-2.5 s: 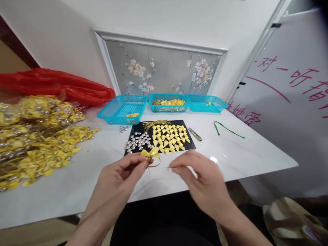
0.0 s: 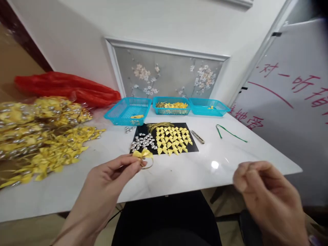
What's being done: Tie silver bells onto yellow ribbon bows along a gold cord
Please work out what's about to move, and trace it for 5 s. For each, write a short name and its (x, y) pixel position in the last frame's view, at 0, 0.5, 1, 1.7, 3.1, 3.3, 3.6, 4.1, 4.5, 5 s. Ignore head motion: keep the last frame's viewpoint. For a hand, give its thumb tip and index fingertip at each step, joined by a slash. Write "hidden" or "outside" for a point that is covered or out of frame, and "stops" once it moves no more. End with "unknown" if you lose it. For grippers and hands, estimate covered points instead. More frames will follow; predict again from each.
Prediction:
yellow ribbon bow with silver bell and gold cord loop: (143, 156) (151, 163) (153, 162) (153, 161) (150, 161) (150, 160) (151, 158) (155, 161) (151, 161) (144, 159)
sewing needle with thin thread: (238, 174) (155, 164) (157, 163) (159, 163) (152, 164) (152, 163) (151, 163) (165, 145) (179, 140) (165, 161)
left hand: (142, 162)/(141, 161) (153, 169)/(156, 173) (153, 164)/(154, 167) (150, 161)/(151, 165) (152, 163)/(155, 164) (154, 164)/(157, 164) (153, 163)/(156, 164) (156, 162)/(154, 169) (148, 163)/(148, 167) (141, 160)/(141, 163)
right hand: (239, 169)/(245, 173) (166, 163)/(153, 166) (163, 162)/(158, 167) (168, 164)/(158, 166) (158, 162)/(152, 166) (159, 163)/(149, 167) (156, 164)/(147, 164) (174, 130)/(170, 139) (178, 130)/(180, 129) (162, 163)/(163, 175)

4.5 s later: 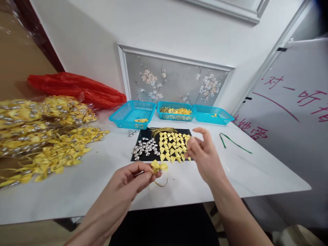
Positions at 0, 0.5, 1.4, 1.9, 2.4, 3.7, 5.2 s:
yellow ribbon bow with silver bell and gold cord loop: (159, 168) (152, 165) (152, 174) (156, 173) (154, 175) (155, 179) (156, 182)
sewing needle with thin thread: (188, 148) (174, 169) (187, 123) (208, 134) (204, 153) (159, 176) (161, 180)
left hand: (156, 169)/(156, 174) (149, 166)/(149, 169) (147, 179)/(148, 184) (143, 177)/(144, 183) (148, 175)/(146, 182) (153, 185)/(151, 187) (152, 184)/(152, 175)
right hand: (188, 137)/(189, 137) (172, 171)/(171, 184) (184, 128)/(190, 128) (206, 133)/(215, 139) (205, 151)/(216, 158) (161, 176)/(159, 183) (163, 179)/(159, 184)

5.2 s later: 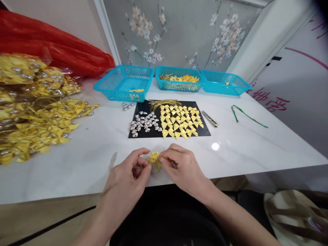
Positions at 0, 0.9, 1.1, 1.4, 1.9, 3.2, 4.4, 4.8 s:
yellow ribbon bow with silver bell and gold cord loop: (154, 161) (148, 158) (148, 157) (148, 156) (144, 158) (154, 157) (148, 159) (147, 159)
metal thread snips: (210, 119) (210, 119) (210, 119) (210, 119) (210, 119) (210, 119) (187, 172) (167, 173)
sewing needle with thin thread: (160, 159) (153, 156) (153, 155) (159, 148) (169, 144) (215, 141) (227, 136) (227, 136)
left hand: (150, 164)/(150, 153) (158, 161)/(150, 166) (158, 158)/(152, 164) (153, 155)/(148, 160) (148, 155)/(142, 163) (159, 158)/(152, 152) (150, 160)/(145, 151) (142, 163)/(141, 150)
right hand: (163, 158)/(157, 163) (155, 154)/(150, 160) (155, 154)/(150, 160) (168, 145)/(158, 154) (182, 141)/(170, 152) (220, 137)/(214, 138) (189, 173)/(169, 181) (173, 179)/(163, 183)

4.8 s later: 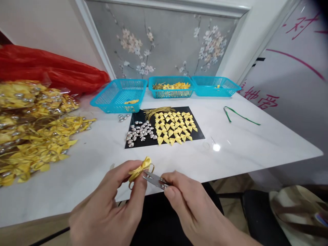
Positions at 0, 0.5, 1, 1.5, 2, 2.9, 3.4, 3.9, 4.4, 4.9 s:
yellow ribbon bow with silver bell and gold cord loop: (141, 169) (142, 170) (143, 166) (149, 160) (154, 162) (158, 174) (155, 175) (156, 186) (157, 174) (159, 177)
metal thread snips: (157, 181) (156, 179) (162, 169) (210, 124) (217, 127) stops
left hand: (137, 174)/(135, 161) (139, 174)/(137, 164) (144, 166)/(137, 159) (156, 157)/(149, 152) (162, 162)/(160, 165) (142, 165)/(157, 157) (153, 177)/(152, 166) unknown
right hand: (166, 187)/(157, 191) (164, 185)/(154, 187) (170, 172)/(160, 177) (208, 126)/(211, 122) (167, 177)/(171, 178) (171, 168)/(165, 178) (170, 167)/(162, 170) (172, 175)/(157, 183) (160, 176)/(163, 174) (163, 173)/(160, 152)

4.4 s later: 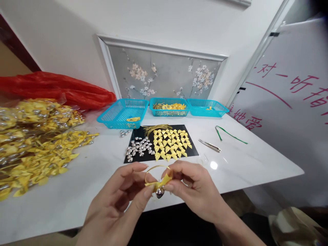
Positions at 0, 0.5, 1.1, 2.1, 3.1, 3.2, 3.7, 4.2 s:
yellow ribbon bow with silver bell and gold cord loop: (158, 184) (159, 188) (158, 177) (162, 191) stops
left hand: (154, 183)/(145, 170) (153, 180)/(155, 177) (139, 166)/(146, 163) (146, 197)/(160, 196) (153, 192)/(156, 198) (154, 193)/(155, 198) (156, 191)/(154, 177) (160, 196)/(153, 172)
right hand: (161, 185)/(163, 184) (163, 184)/(161, 165) (167, 174)/(165, 163) (171, 185)/(166, 197) (168, 190)/(168, 201) (168, 191)/(170, 201) (165, 177)/(168, 186) (163, 177)/(169, 184)

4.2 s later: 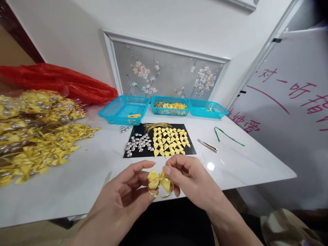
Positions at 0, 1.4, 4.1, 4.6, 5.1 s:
yellow ribbon bow with silver bell and gold cord loop: (159, 182) (93, 180) hidden hidden hidden
left hand: (157, 187)/(152, 166) (91, 182)/(94, 173) unknown
right hand: (161, 170)/(167, 177) (112, 175)/(102, 185) unknown

